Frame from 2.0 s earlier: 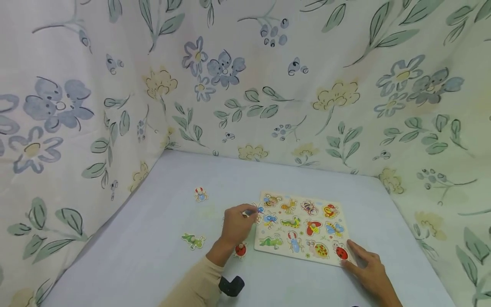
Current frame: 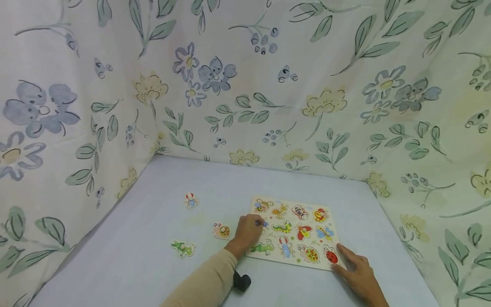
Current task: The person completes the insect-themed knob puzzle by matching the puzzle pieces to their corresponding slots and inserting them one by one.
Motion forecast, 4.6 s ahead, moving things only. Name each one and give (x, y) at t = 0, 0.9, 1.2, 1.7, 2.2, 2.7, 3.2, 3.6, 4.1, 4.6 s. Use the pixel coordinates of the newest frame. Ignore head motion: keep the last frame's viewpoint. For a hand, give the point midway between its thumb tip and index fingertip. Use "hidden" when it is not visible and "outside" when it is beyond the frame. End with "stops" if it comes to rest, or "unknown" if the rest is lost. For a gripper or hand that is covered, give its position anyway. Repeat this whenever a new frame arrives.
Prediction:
red ladybug puzzle piece: (232, 255) (232, 255) (232, 255) (232, 255) (232, 255) (233, 254) (234, 254) (260, 244) (306, 240) (331, 252)
left hand: (263, 226) (243, 210) (236, 219) (233, 240) (233, 248) (234, 251) (235, 252) (261, 242) (308, 237) (331, 249)

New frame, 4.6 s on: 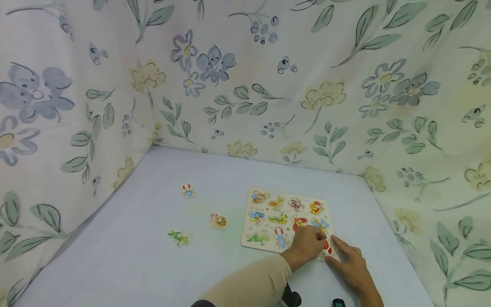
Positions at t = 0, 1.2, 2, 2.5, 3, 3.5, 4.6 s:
left hand: (326, 241) (330, 247) (324, 238) (282, 217) (226, 194) (220, 212) (225, 217)

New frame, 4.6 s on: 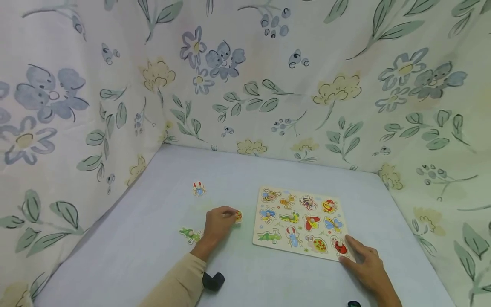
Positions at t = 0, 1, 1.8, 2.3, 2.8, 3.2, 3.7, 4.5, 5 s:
yellow snail puzzle piece: (236, 216) (306, 224) (321, 243) (321, 246) (322, 246) (321, 246) (317, 245) stops
left hand: (235, 215) (305, 224) (321, 242) (323, 245) (322, 248) (320, 246) (304, 228) (249, 195) (211, 184)

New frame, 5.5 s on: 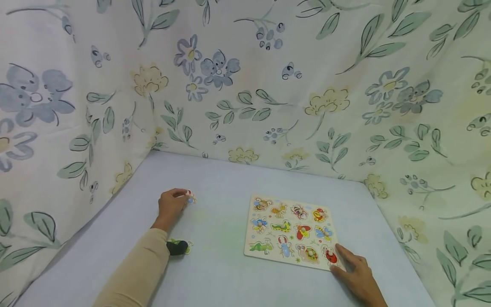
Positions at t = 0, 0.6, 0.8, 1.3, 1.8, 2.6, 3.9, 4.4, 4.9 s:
blue stag beetle puzzle piece with red pincers: (190, 198) (191, 198) (191, 199) (198, 192) (237, 204) (281, 231) (287, 249) (287, 249) (285, 246)
left hand: (185, 195) (188, 196) (188, 196) (196, 192) (236, 203) (283, 231) (288, 246) (288, 248) (279, 235)

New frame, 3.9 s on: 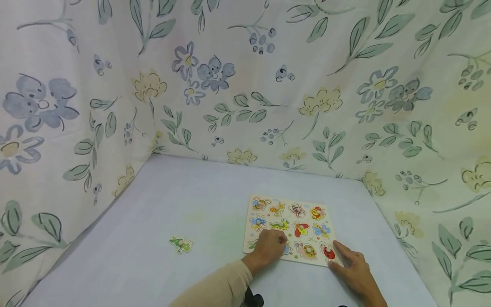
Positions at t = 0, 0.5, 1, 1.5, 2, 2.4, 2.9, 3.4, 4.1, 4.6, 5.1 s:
green grasshopper puzzle piece: (181, 245) (181, 245) (181, 245) (181, 245) (181, 245) (181, 245) (181, 245) (184, 244) (194, 240) (238, 242) (264, 242)
left hand: (286, 243) (285, 245) (276, 232) (240, 220) (205, 221) (188, 230) (182, 239) (181, 241) (190, 238) (235, 237) (256, 238)

